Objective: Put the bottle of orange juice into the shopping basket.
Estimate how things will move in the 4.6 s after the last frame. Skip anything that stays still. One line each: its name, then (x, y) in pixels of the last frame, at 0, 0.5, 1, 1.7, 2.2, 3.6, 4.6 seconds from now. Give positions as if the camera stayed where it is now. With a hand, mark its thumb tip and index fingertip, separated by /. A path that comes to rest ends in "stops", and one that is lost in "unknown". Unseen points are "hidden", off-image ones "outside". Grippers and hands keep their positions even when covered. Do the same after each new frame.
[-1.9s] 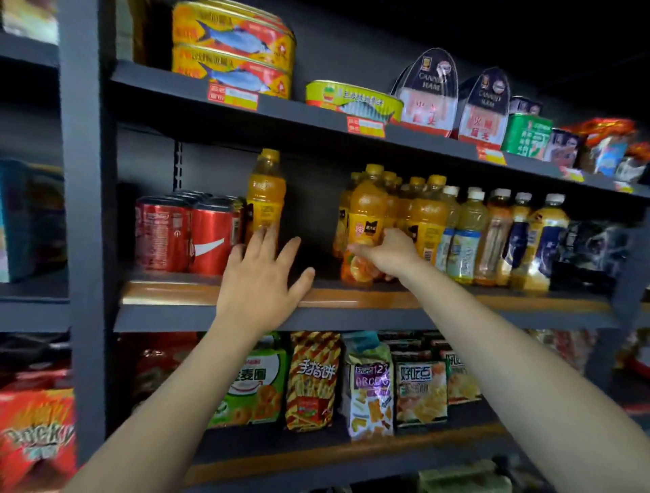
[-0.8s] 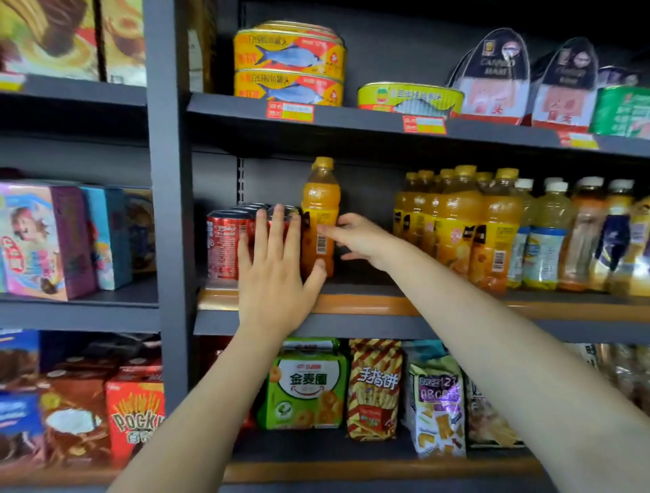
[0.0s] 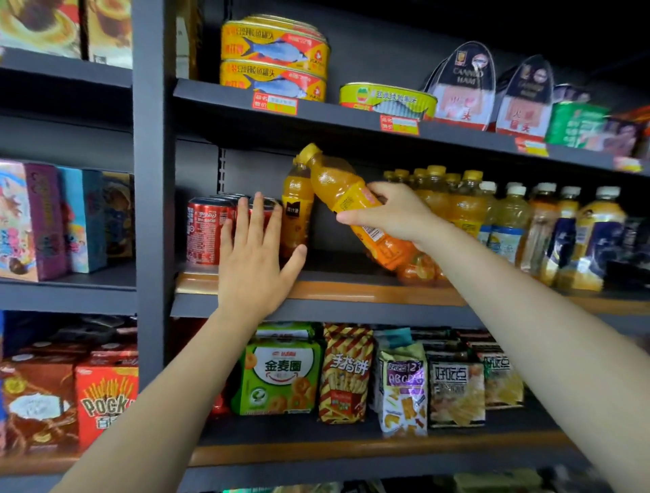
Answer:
orange juice bottle with yellow cap: (357, 207) (375, 337) (351, 443) (353, 455) (343, 455) (350, 483) (359, 479)
left hand: (299, 244)/(273, 205) (372, 368)/(361, 350) (338, 442)/(368, 457) (373, 491)/(356, 470) (354, 472)/(349, 466) (356, 487)/(364, 484) (363, 487)/(369, 478)
right hand: (335, 214)/(350, 197) (360, 324)/(360, 325) (355, 426)/(347, 419) (346, 443)/(349, 432) (346, 451)/(344, 434) (359, 457)/(349, 443) (362, 455)/(357, 440)

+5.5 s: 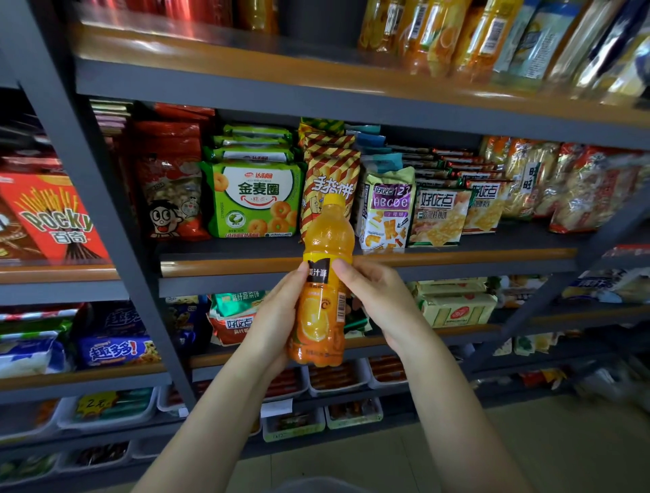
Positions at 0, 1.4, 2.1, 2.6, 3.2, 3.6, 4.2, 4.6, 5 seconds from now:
orange juice bottle with yellow cap: (324, 282) (461, 297) (635, 328) outside outside outside hidden outside outside
left hand: (311, 263)/(329, 269) (446, 307)/(433, 269) (590, 307)/(555, 281) (649, 277)/(609, 241) (612, 238)/(582, 226) (564, 277)/(505, 239) (556, 93)/(536, 65) outside (307, 23)/(280, 12)
right hand: (337, 261)/(324, 270) (466, 303)/(444, 274) (612, 315)/(592, 279) outside/(636, 251) (629, 238)/(595, 233) (569, 274)/(545, 267) (556, 115)/(525, 111) outside outside

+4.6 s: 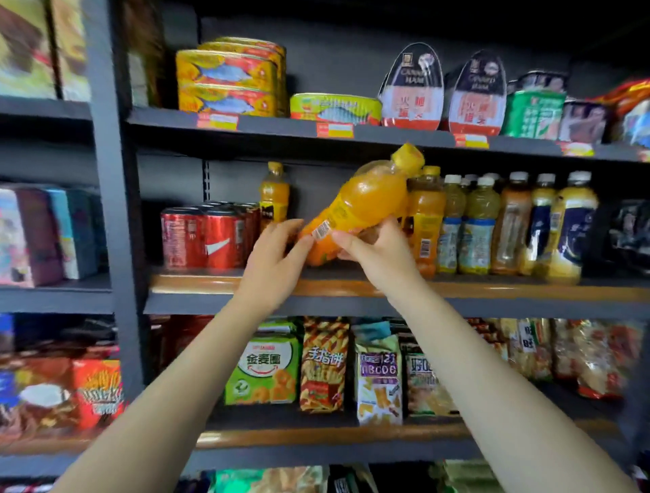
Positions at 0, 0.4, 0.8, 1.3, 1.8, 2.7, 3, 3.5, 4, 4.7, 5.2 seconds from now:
orange juice bottle with yellow cap: (357, 206) (332, 219) (328, 217) (333, 213) (333, 209) (346, 233) stops
orange juice bottle with yellow cap: (273, 201) (273, 201) (273, 201) (273, 201) (273, 201) (277, 211) (293, 211) (302, 251) (301, 315) (359, 397) (454, 422)
left hand: (308, 237)/(305, 221) (287, 258)/(275, 250) (285, 254)/(274, 251) (284, 252)/(271, 260) (282, 251)/(270, 260) (262, 249)/(250, 270) (262, 250)/(249, 271) (292, 263)/(294, 264) (285, 354)/(294, 344) (362, 425)/(361, 410) (447, 451)/(453, 456)
right hand: (332, 234)/(348, 213) (324, 227)/(332, 233) (321, 225)/(332, 220) (299, 231)/(313, 221) (292, 243)/(320, 223) (263, 221)/(274, 213) (266, 215)/(282, 207) (285, 248)/(289, 247) (322, 325)/(296, 320) (355, 395)/(347, 384) (458, 416)/(432, 416)

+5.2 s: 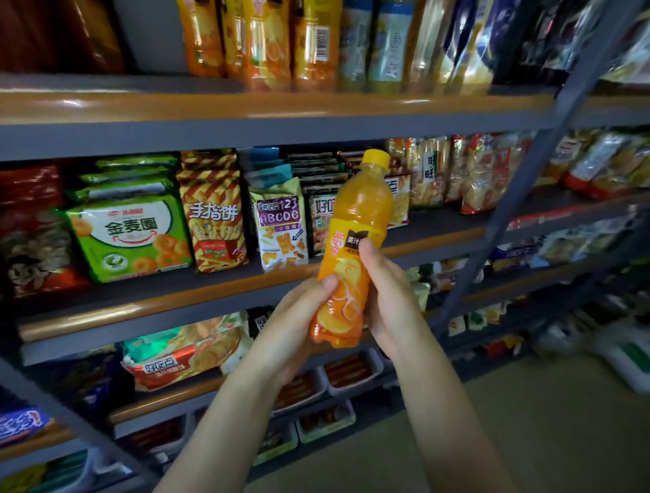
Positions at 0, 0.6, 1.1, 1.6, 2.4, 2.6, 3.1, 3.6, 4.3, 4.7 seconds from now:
orange juice bottle with yellow cap: (352, 250) (393, 240) (386, 249) (384, 247) (369, 243) (372, 250) (366, 235) (364, 244) (352, 277) (375, 254)
left hand: (344, 278)/(353, 280) (390, 260)/(387, 263) (391, 274)/(380, 269) (389, 269)/(372, 263) (360, 256)/(367, 257) (367, 262)/(355, 242) (351, 211)/(356, 237) (342, 223)/(355, 243) (350, 251)/(346, 249) (360, 228)/(368, 222)
right hand: (356, 243)/(333, 249) (389, 237)/(375, 236) (373, 241)/(369, 236) (385, 234)/(372, 228) (379, 231)/(364, 213) (376, 226)/(371, 207) (383, 209)/(354, 198) (384, 217)/(349, 224) (362, 253)/(349, 262) (395, 236)/(375, 223)

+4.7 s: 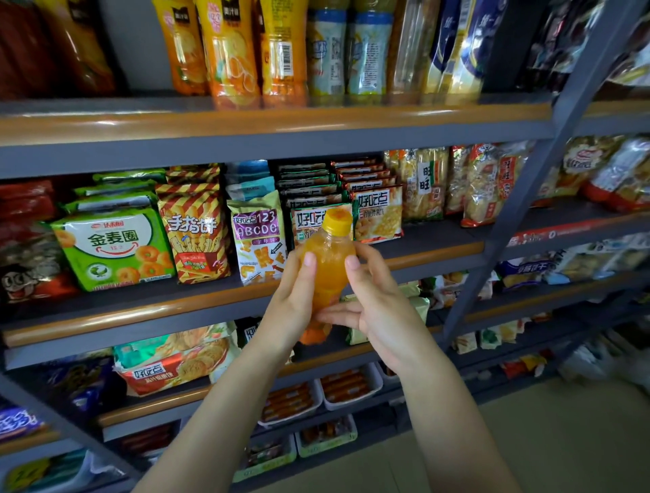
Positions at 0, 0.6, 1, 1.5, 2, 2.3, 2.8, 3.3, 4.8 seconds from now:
orange juice bottle with yellow cap: (325, 274) (338, 253) (320, 263) (179, 130) outside outside (172, 19) (176, 64) (176, 64)
orange juice bottle with yellow cap: (79, 43) (79, 43) (79, 43) (79, 43) (79, 43) (79, 43) (79, 43) (79, 43) outside
left hand: (310, 247)/(328, 239) (330, 262)/(327, 230) (327, 242)/(316, 222) (148, 9)/(194, 50) outside/(10, 35) (2, 66)/outside (2, 68)/outside outside outside
right hand: (348, 256)/(338, 239) (353, 261)/(345, 228) (346, 232)/(329, 218) (177, 87)/(185, 88) outside outside (145, 18)/outside (84, 31)/(121, 14) outside

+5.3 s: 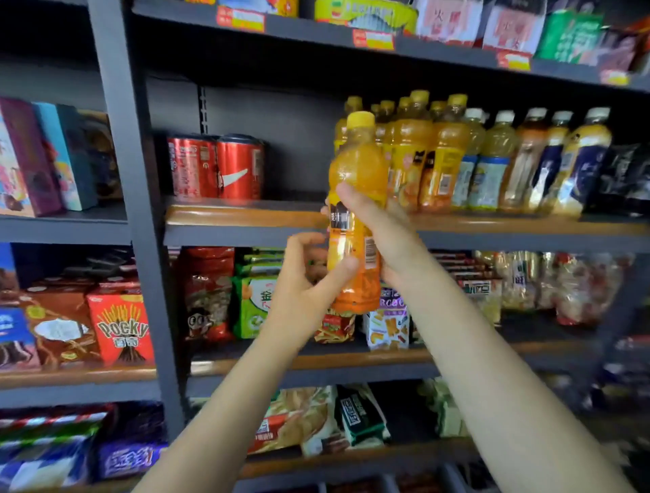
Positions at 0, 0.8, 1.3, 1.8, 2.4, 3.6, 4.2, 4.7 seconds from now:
orange juice bottle with yellow cap: (356, 213) (446, 354) (514, 373) (549, 390) (545, 392) (602, 353) (591, 356) (562, 380)
left hand: (359, 255)/(334, 241) (464, 380)/(445, 370) (542, 387)/(516, 389) (594, 409)/(545, 389) (574, 396)/(553, 389) (629, 358)/(617, 330) (618, 370)/(586, 331) (570, 340)/(538, 343)
right hand: (328, 193)/(333, 192) (459, 328)/(434, 332) (546, 349)/(502, 348) (558, 369)/(539, 355) (567, 362)/(537, 355) (634, 363)/(599, 337) (631, 368)/(597, 336) (616, 379)/(582, 355)

